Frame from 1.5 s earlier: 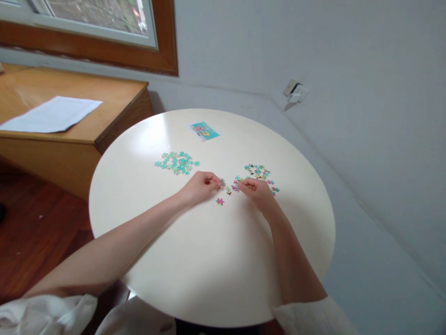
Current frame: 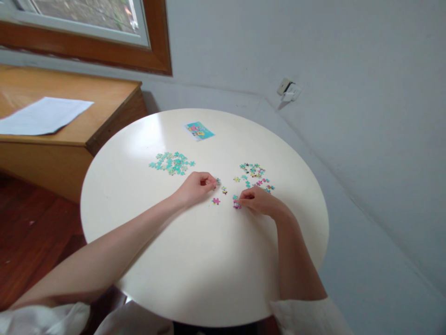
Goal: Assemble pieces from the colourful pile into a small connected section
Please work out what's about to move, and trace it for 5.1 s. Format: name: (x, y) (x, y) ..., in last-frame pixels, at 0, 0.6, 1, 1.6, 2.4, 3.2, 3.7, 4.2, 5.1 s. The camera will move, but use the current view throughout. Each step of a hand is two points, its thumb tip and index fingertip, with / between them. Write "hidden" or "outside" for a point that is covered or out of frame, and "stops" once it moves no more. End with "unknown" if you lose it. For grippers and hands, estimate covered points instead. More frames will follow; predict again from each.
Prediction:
left hand: (217, 185)/(216, 188) (218, 185)/(216, 189) (217, 185)/(216, 188) (217, 186)/(216, 189) (217, 187)/(216, 190) (217, 187)/(216, 191) (218, 187)/(217, 192) (218, 187)/(217, 191) (209, 181)/(214, 186)
right hand: (236, 202)/(244, 209) (237, 202)/(244, 208) (237, 203)/(244, 209) (237, 202)/(245, 208) (236, 203)/(245, 208) (235, 202)/(246, 206) (237, 206)/(245, 206) (236, 202)/(245, 204) (255, 173)/(256, 179)

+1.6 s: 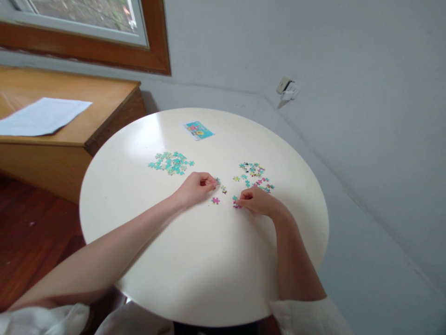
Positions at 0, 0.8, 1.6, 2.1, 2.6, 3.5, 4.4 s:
left hand: (216, 185)/(215, 189) (216, 186)/(216, 190) (217, 187)/(216, 190) (218, 187)/(217, 191) (217, 186)/(216, 191) (208, 181)/(214, 186) (199, 169)/(201, 172)
right hand: (237, 202)/(245, 208) (236, 202)/(245, 208) (234, 201)/(246, 205) (237, 205)/(245, 206) (236, 202)/(245, 204) (255, 172)/(255, 178) (286, 170)/(285, 176)

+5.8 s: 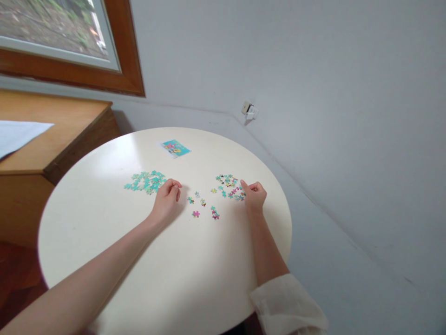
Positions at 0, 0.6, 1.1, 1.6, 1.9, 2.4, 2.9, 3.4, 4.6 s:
pink and purple puzzle piece: (234, 191) (234, 191) (233, 191) (231, 191) (232, 189) (240, 183) (240, 182) (230, 183) (205, 205)
left hand: (178, 186)/(181, 188) (178, 187)/(180, 188) (178, 187)/(181, 188) (178, 186)/(180, 188) (178, 186)/(180, 188) (180, 185)/(182, 186) (187, 185)/(186, 187) (192, 186)/(187, 189) (206, 203)/(204, 206)
right hand: (242, 178)/(249, 190) (244, 179)/(249, 194) (232, 191)/(236, 192) (230, 191)/(232, 190) (230, 190)/(231, 188) (238, 182)/(238, 177) (236, 181)/(236, 177) (227, 182)/(228, 182) (206, 213)/(206, 203)

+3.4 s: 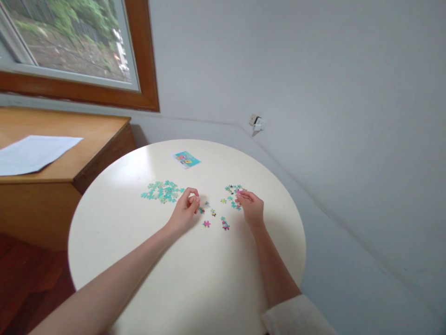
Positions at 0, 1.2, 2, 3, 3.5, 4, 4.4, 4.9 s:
pink and purple puzzle piece: (240, 194) (215, 216) (230, 229) (227, 231) stops
left hand: (204, 197)/(199, 199) (217, 213)/(215, 216) (213, 222)/(223, 224) (218, 239)/(228, 229) stops
right hand: (237, 193)/(238, 193) (217, 223)/(217, 213) (232, 232)/(231, 231) (229, 234)/(228, 237) stops

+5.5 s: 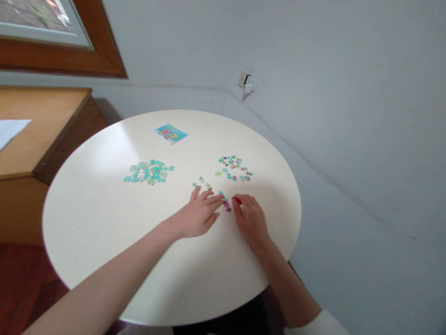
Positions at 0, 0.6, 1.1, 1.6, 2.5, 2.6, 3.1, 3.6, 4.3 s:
left hand: (216, 214)/(226, 203) (211, 195)/(219, 193) (201, 182)/(206, 186) (222, 215)/(229, 204) (223, 223)/(228, 213) (223, 223)/(227, 213) (218, 205)/(225, 201) (203, 185)/(209, 188) (200, 182)/(205, 187)
right hand: (234, 200)/(230, 202) (241, 199)/(241, 201) (243, 205)/(245, 208) (241, 201)/(244, 207) (232, 200)/(245, 210) (231, 200)/(245, 210) (235, 197)/(248, 213) (252, 190)/(250, 193) (248, 174)/(250, 172)

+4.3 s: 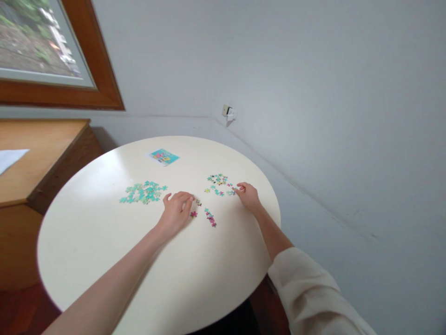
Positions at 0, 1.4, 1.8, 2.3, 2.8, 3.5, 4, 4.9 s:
bright pink puzzle piece: (194, 214) (194, 214) (194, 214) (194, 215) (195, 215) (205, 220) (209, 221) (210, 222)
left hand: (191, 198)/(196, 202) (195, 211)/(192, 208) (192, 214)/(193, 214) (193, 217)/(192, 216) (192, 217)/(193, 217) (201, 219)/(200, 222) (205, 221)/(206, 225) (203, 222)/(208, 225)

